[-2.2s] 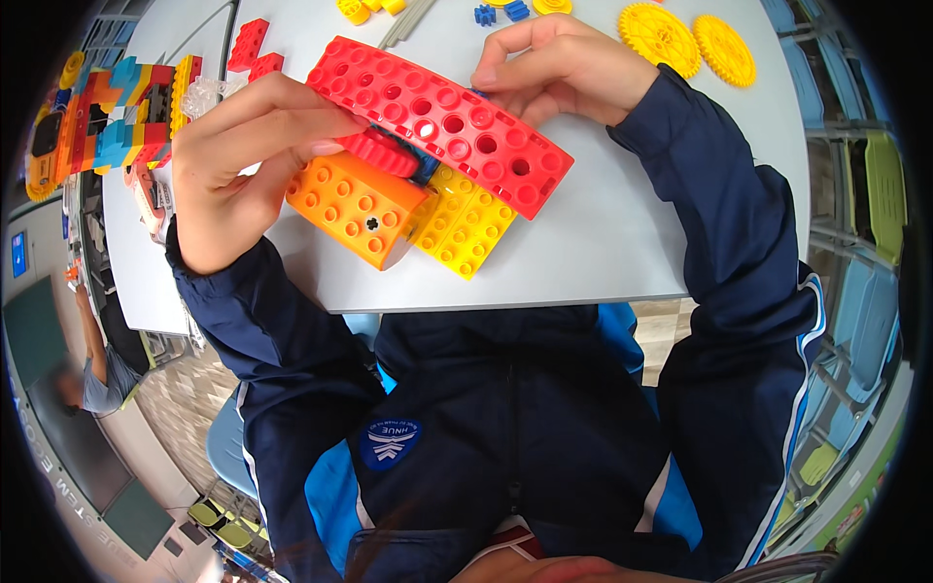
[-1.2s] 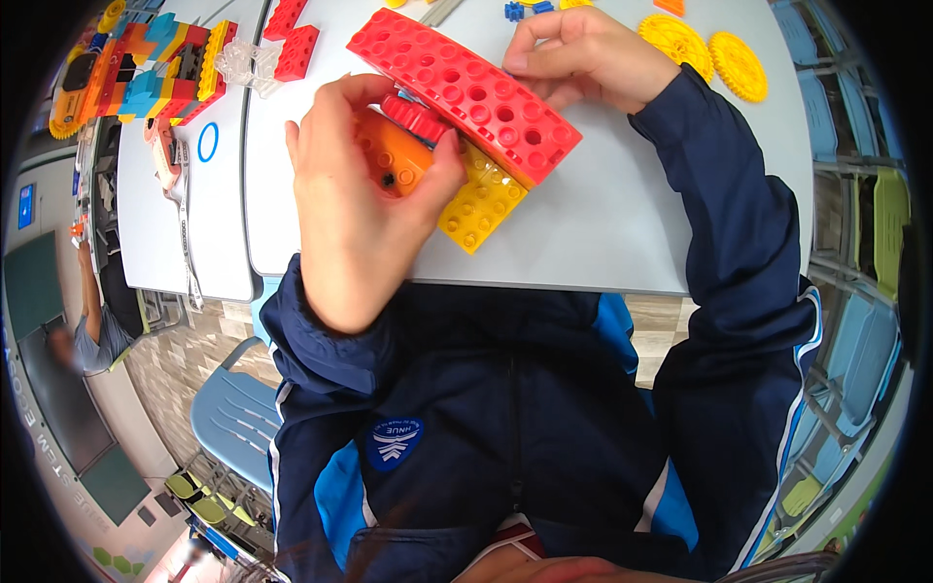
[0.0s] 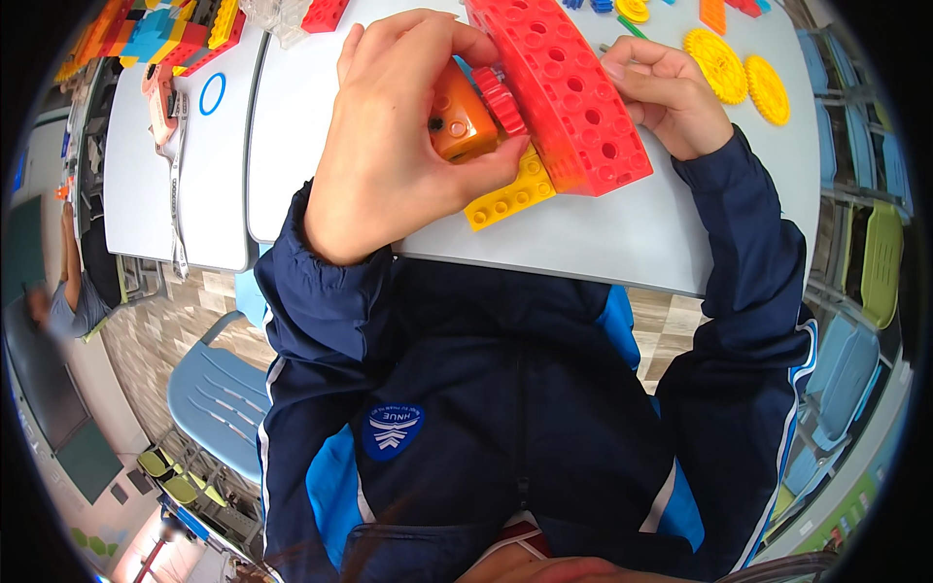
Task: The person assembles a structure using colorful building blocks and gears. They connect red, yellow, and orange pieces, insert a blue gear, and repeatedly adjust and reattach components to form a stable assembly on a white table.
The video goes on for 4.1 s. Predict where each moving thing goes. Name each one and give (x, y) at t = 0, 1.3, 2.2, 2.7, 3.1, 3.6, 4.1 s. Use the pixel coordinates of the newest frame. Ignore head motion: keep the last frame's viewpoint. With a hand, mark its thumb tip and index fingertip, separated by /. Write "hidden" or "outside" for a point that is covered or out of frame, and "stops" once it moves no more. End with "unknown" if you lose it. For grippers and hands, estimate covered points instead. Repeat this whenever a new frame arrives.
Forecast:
red gear: (499, 101) (505, 99) (501, 109) (498, 111) (499, 116) stops
small blue gear with axle: hidden (642, 69) hidden hidden hidden (639, 109) (634, 111)
left hand: (501, 137)/(491, 52) (513, 130)/(501, 55) (510, 139)/(500, 67) (503, 137)/(505, 70) (508, 136)/(506, 76) (514, 141)/(514, 79) (507, 143)/(499, 93)
right hand: (611, 64)/(604, 80) (666, 57)/(649, 62) (640, 108)/(631, 99) (639, 105)/(628, 97) (640, 112)/(630, 103) (638, 120)/(629, 100) (634, 129)/(629, 104)

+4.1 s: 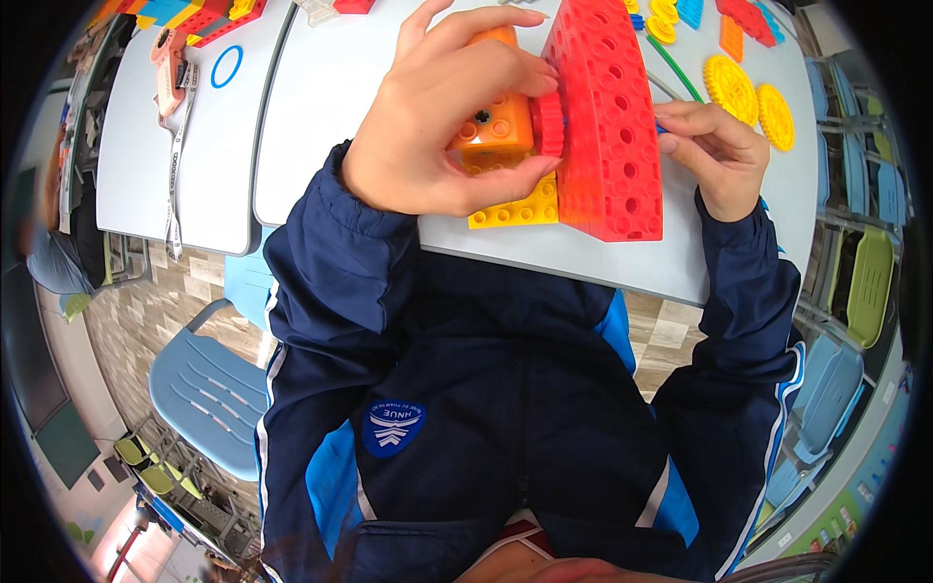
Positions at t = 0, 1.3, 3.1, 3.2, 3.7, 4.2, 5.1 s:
red, orange and yellow block assembly: (566, 134) (569, 140) (571, 148) (569, 146) (569, 138) (565, 117) (570, 62)
red gear: (548, 124) (553, 143) (561, 163) (560, 164) (554, 155) (557, 121) (574, 49)
left hand: (549, 146)/(551, 96) (540, 163)/(565, 123) (546, 162)/(558, 150) (544, 162)/(556, 150) (540, 168)/(549, 145) (518, 199)/(532, 85) (523, 139)/(480, 10)
right hand: (658, 145)/(656, 122) (664, 142)/(657, 122) (666, 140)/(655, 137) (660, 138)/(651, 138) (642, 133)/(636, 135) (642, 113)/(637, 93) (646, 113)/(688, 39)

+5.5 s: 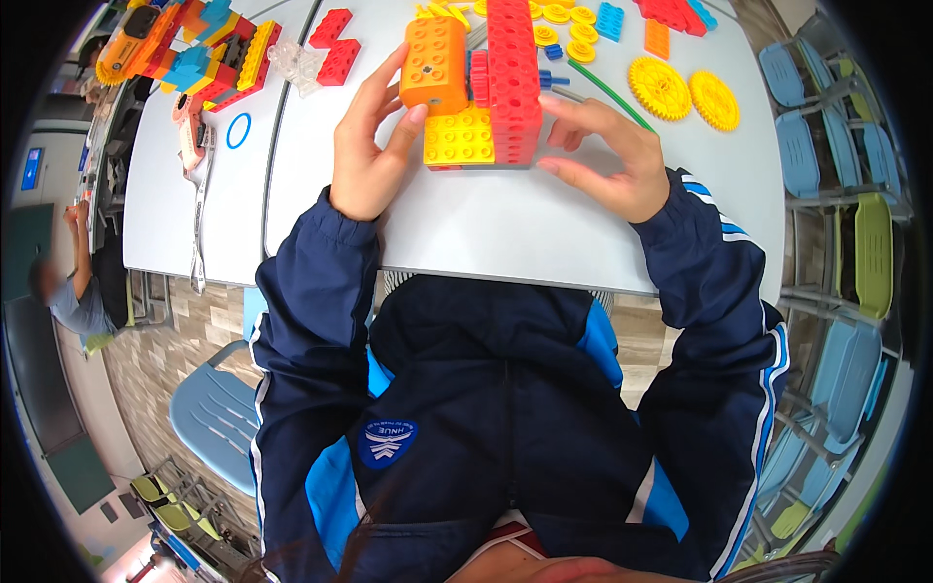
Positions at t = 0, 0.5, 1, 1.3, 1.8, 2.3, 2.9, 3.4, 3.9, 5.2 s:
red, orange and yellow block assembly: (481, 90) (488, 86) (504, 88) (507, 85) (502, 94) (514, 108) (516, 122) (532, 162) (532, 170) (520, 136)
red gear: (480, 80) (485, 80) (495, 82) (496, 85) (494, 92) (514, 107) (524, 126) hidden hidden (523, 146)
small blue gear with axle: (548, 80) (553, 88) (573, 89) (570, 81) (565, 69) (558, 65) (549, 59) (565, 108) (568, 129) (562, 88)
left hand: (428, 109)/(405, 52) (479, 120)/(466, 45) (482, 112)/(494, 49) (487, 117)/(489, 56) (483, 127)/(481, 66) (438, 98)/(425, 22) (475, 208)/(474, 41) (492, 230)/(480, 109) (494, 234)/(473, 151) (471, 224)/(467, 58)
right hand: (549, 167)/(539, 103) (534, 173)/(544, 70) (525, 182)/(569, 51) (529, 171)/(579, 63) (525, 160)/(566, 61) (573, 137)/(584, 51) (566, 154)/(582, 83) (559, 203)/(582, 121) (577, 200)/(576, 111) (548, 184)/(586, 109)

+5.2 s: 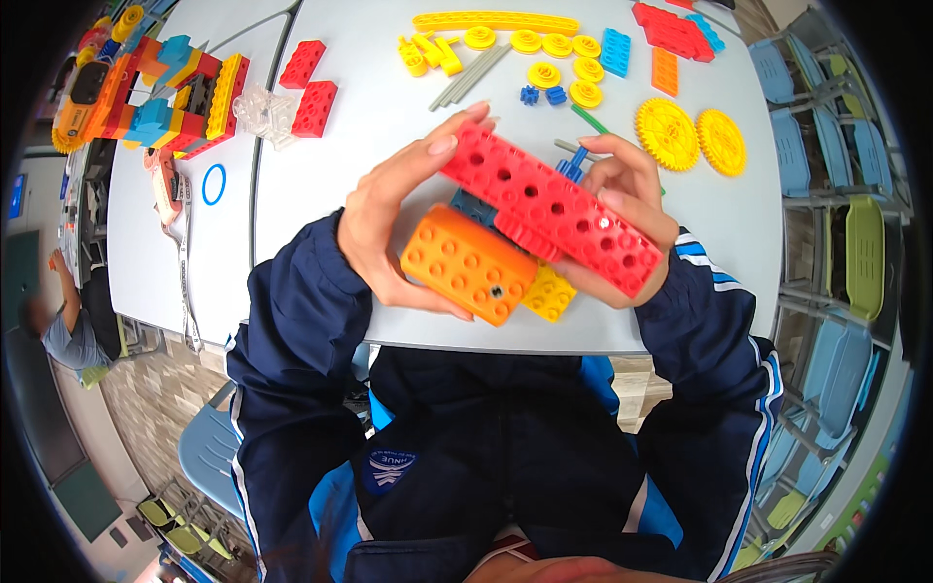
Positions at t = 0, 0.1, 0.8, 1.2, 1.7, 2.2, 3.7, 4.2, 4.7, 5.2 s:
red, orange and yellow block assembly: (525, 226) (528, 205) (527, 165) (526, 175) (529, 175) (535, 176) (545, 172) stops
red gear: (528, 238) (529, 216) (528, 168) (529, 177) (533, 177) (537, 180) (551, 167) stops
left hand: (473, 313)/(468, 151) (461, 292)/(461, 139) (447, 224)/(450, 96) (441, 214)/(458, 93) (453, 204)/(461, 95) (461, 216)/(464, 108) (459, 193)/(475, 176) (437, 164)/(417, 134) (444, 144)/(434, 105) (433, 122)/(429, 93)
right hand: (550, 258)/(598, 200) (549, 245)/(601, 182) (542, 236)/(595, 151) (531, 277)/(585, 164) (529, 285)/(604, 171) (559, 272)/(620, 177) (625, 154)/(637, 86) (624, 156)/(634, 87) (669, 102)/(676, 54) (666, 23)/(675, 3)

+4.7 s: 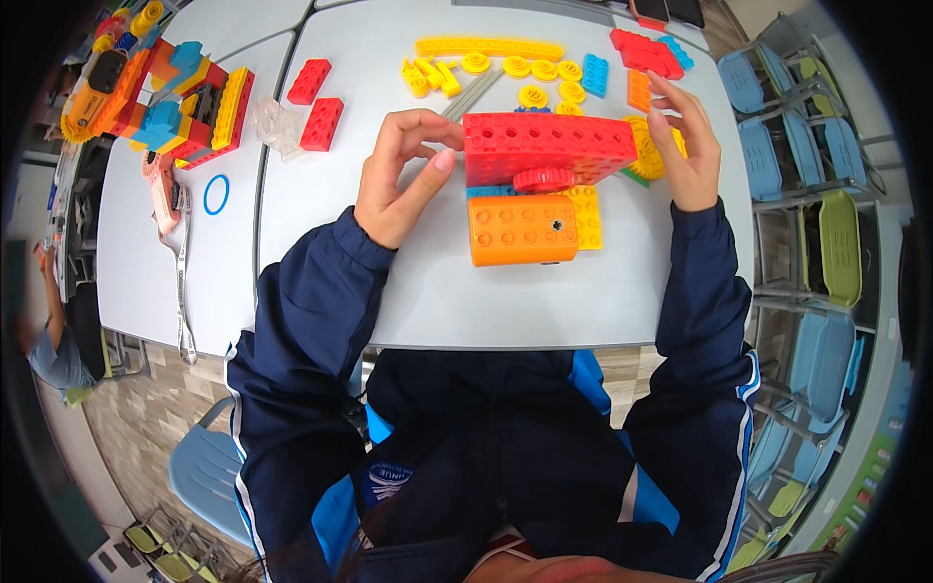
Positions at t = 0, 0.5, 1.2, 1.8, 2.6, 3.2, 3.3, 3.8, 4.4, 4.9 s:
stack of red bricks: (646, 54) (642, 55) (627, 69) (614, 78) stops
clear plastic block piece: (280, 127) (280, 127) (280, 127) (280, 127) (280, 127) (280, 127) (280, 127) (280, 127) (268, 121) (260, 118)
light blue flat brick: (595, 76) (595, 76) (591, 78) (579, 80) (569, 80) stops
left hand: (450, 158)/(441, 122) (439, 138)/(434, 112) (428, 126)/(419, 103) (486, 182)/(494, 134) (483, 184)/(489, 135) (484, 187)/(491, 137) (484, 187)/(491, 136) (474, 182)/(479, 126) (352, 97)/(353, 81) (280, 101)/(247, 86)
right hand: (645, 119)/(651, 75) (641, 46)/(649, 27) (625, 95)/(632, 52) (629, 97)/(621, 56) (699, 74)/(697, 63) (669, 61)/(666, 52) stops

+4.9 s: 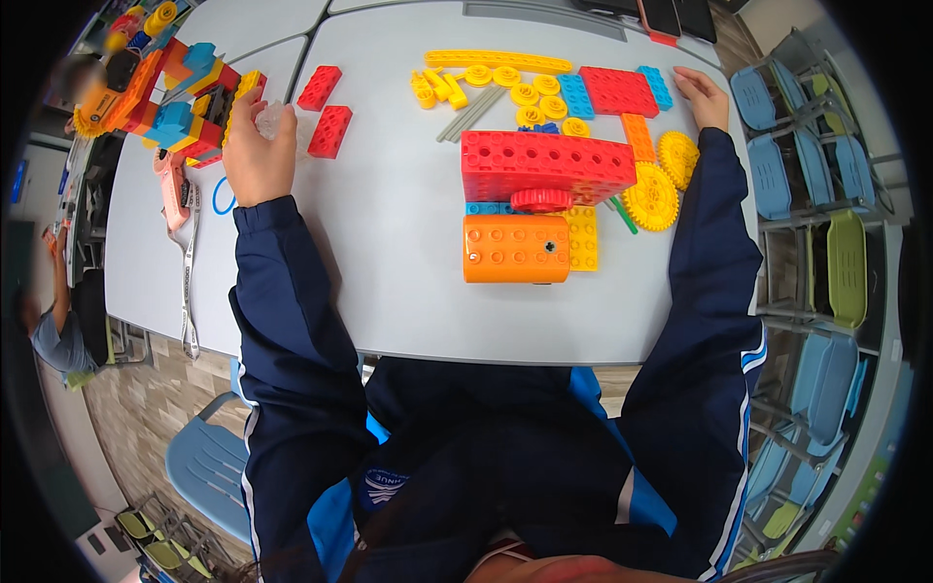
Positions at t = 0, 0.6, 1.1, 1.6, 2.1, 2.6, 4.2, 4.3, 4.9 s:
clear plastic block piece: (271, 121) (313, 113) (363, 133) stops
left hand: (291, 106)/(260, 89) (313, 97)/(294, 75) (375, 123)/(366, 93) (383, 122)/(370, 94) (380, 120)/(370, 86) (424, 173)/(430, 136) (486, 213)/(485, 156) (485, 213)/(488, 164) (486, 206)/(489, 164)

